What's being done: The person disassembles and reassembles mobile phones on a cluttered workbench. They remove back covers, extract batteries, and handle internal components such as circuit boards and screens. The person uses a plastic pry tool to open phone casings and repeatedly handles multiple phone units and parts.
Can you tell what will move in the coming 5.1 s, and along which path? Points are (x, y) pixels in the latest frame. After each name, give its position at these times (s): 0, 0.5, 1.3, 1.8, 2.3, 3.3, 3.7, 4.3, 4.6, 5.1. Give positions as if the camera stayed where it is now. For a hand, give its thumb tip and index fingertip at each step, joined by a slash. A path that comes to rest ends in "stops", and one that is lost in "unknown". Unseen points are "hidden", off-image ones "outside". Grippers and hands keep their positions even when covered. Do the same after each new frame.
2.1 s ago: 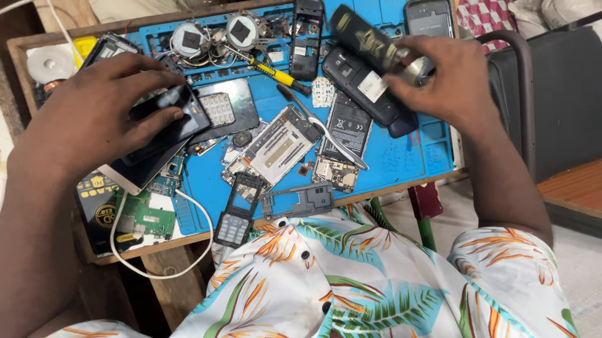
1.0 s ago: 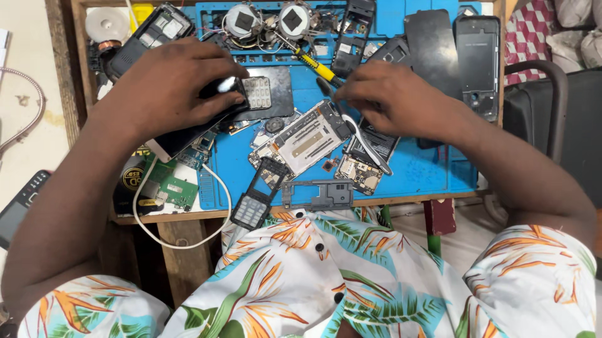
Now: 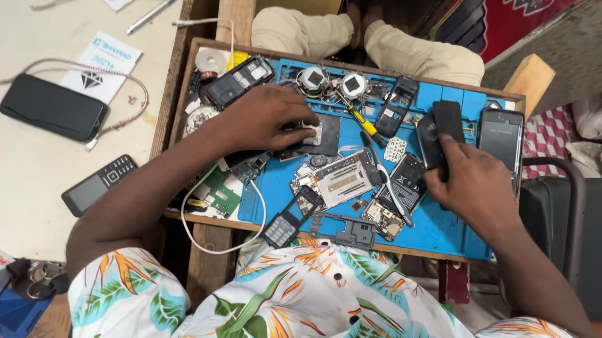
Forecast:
black MEIBO screen protector backing sheet: (450, 127) (417, 111) (393, 125) (378, 134) (378, 141) (365, 158) (421, 165) (409, 221) (416, 220) (400, 219)
black Samsung smartphone without back cover: (430, 143) (379, 88) (324, 142) (323, 146) (315, 153) (312, 158) (317, 161) (323, 164) stops
left hand: (309, 138)/(309, 125) (333, 170)/(350, 111) (318, 133)/(327, 131) (322, 139)/(317, 114) (316, 147)/(326, 118) (327, 162)/(339, 142) (327, 179)/(345, 156) stops
right hand: (431, 172)/(447, 136) (451, 126)/(449, 101) (392, 134)/(385, 112) (380, 138)/(377, 118) (376, 142)/(377, 112) (352, 168)/(353, 149) (380, 158)/(379, 145) (374, 193)/(370, 173) (371, 187)/(368, 169) (366, 180)/(365, 166)

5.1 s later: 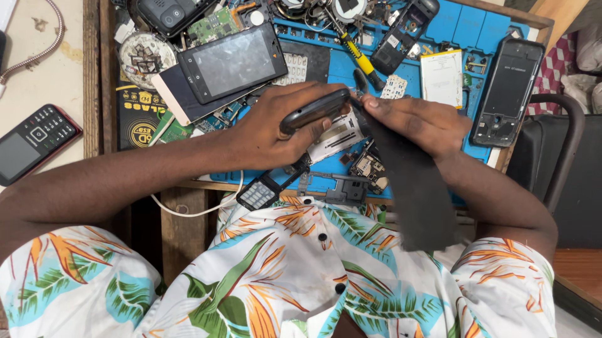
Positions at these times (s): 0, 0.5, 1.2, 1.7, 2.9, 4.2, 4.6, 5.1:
black MEIBO screen protector backing sheet: (414, 178) (419, 177) (382, 129) (398, 135) (372, 97) (370, 157) (351, 172) (376, 125)
black Samsung smartphone without back cover: (315, 111) (315, 106) (307, 97) (300, 95) (285, 89) (285, 78) (290, 87) (302, 100)
left hand: (325, 123)/(341, 91) (325, 119)/(340, 84) (322, 105)/(339, 72) (320, 99)/(333, 65) (301, 78)/(312, 50) (297, 65)/(310, 33) (294, 83)/(310, 50) (311, 102)/(328, 68)
right hand: (371, 124)/(372, 107) (361, 111)/(365, 103) (346, 113)/(351, 104) (338, 113)/(340, 110) (334, 129)/(336, 116) (348, 123)/(345, 106) (355, 120)/(349, 105) (344, 108)/(349, 97)

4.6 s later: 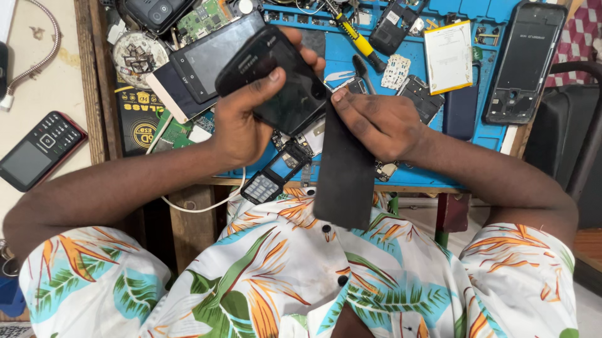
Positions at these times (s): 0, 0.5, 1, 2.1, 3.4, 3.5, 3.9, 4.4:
black MEIBO screen protector backing sheet: (345, 164) (368, 114) (377, 115) (372, 192) (381, 185) (386, 194) (383, 191) (384, 200)
black Samsung smartphone without back cover: (275, 82) (288, 93) (291, 93) (291, 111) (311, 121) (312, 122) (313, 120) (315, 117)
left hand: (277, 77)/(293, 42) (296, 95)/(314, 58) (285, 108)/(317, 53) (294, 127)/(330, 101) (307, 137)/(350, 95) (305, 140)/(350, 97) (305, 139)/(349, 96) (312, 135)/(353, 90)
right hand: (347, 110)/(338, 95) (334, 99)/(337, 87) (344, 101)/(351, 91) (368, 132)/(363, 130) (368, 135)/(362, 132) (369, 137)/(363, 134) (367, 134)/(360, 134) (366, 127)/(359, 128)

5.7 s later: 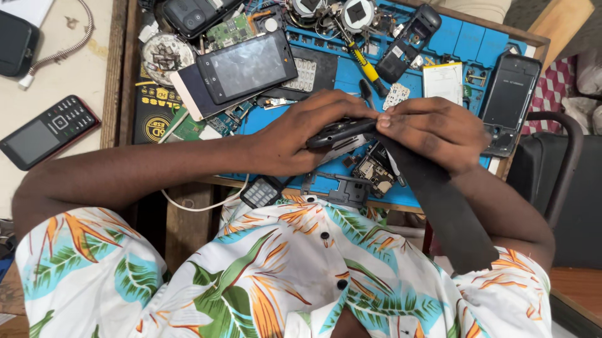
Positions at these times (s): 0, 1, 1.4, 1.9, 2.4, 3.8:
black MEIBO screen protector backing sheet: (442, 202) (452, 193) (446, 192) (405, 206) (389, 202) (398, 205)
black Samsung smartphone without back cover: (341, 133) (338, 139) (335, 145) (333, 141) (338, 141) (337, 149)
left hand: (339, 150)/(370, 114) (330, 154)/(366, 117) (332, 158)/(364, 124) (336, 155)/(366, 122) (332, 155)/(366, 121) (343, 168)/(365, 130)
right hand: (381, 136)/(385, 120) (373, 134)/(375, 123) (376, 140)/(379, 128) (385, 151)/(385, 154) (388, 145)/(381, 152) (394, 152)/(392, 155)

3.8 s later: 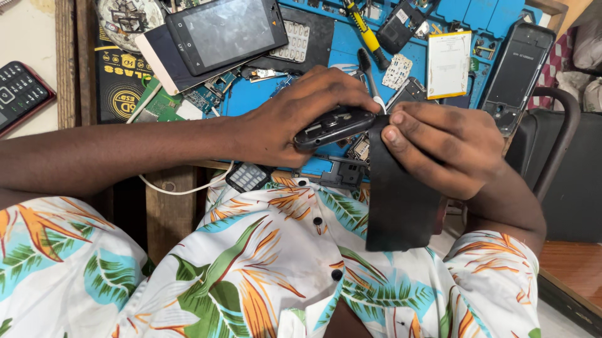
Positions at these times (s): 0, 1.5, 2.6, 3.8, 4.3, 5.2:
black MEIBO screen protector backing sheet: (401, 192) (397, 191) (377, 183) (457, 182) outside outside
black Samsung smartphone without back cover: (334, 128) (335, 123) (338, 123) (339, 116) (315, 45) (318, 28)
left hand: (339, 148)/(369, 107) (342, 147)/(367, 102) (347, 152)/(369, 99) (343, 136)/(374, 93) (340, 6)/outside outside
right hand: (398, 132)/(398, 137) (391, 123)/(387, 126) (394, 126)/(388, 134) (375, 106)/(383, 95) (367, 11)/(370, 3) (359, 22)/(363, 14)

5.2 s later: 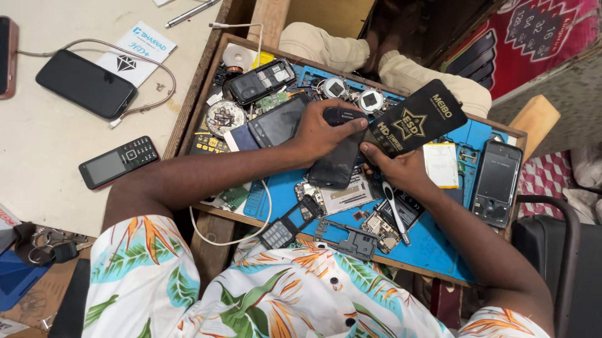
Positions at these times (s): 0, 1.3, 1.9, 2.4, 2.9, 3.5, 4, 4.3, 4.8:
black MEIBO screen protector backing sheet: (416, 120) (390, 140) (381, 125) (395, 118) (399, 121) (406, 128) (415, 134) (425, 132) (412, 158)
black Samsung smartphone without back cover: (339, 148) (335, 136) (346, 169) (344, 145) (346, 139) (344, 149) stops
black smartphone with gray reflective screen: (280, 122) (272, 108) (280, 115) stops
left hand: (363, 124)/(360, 118) (352, 103)/(350, 93) (350, 161)/(347, 146) (354, 133)/(359, 120) (353, 127)/(356, 113) (354, 140)/(359, 126) stops
right hand: (365, 147)/(367, 143) (357, 165)/(361, 153) (370, 154)/(371, 148) (383, 137)/(377, 140) (382, 137)/(379, 150) (388, 137)/(386, 142) (394, 137)/(396, 130) (386, 147)/(394, 139) (389, 143)/(393, 132)

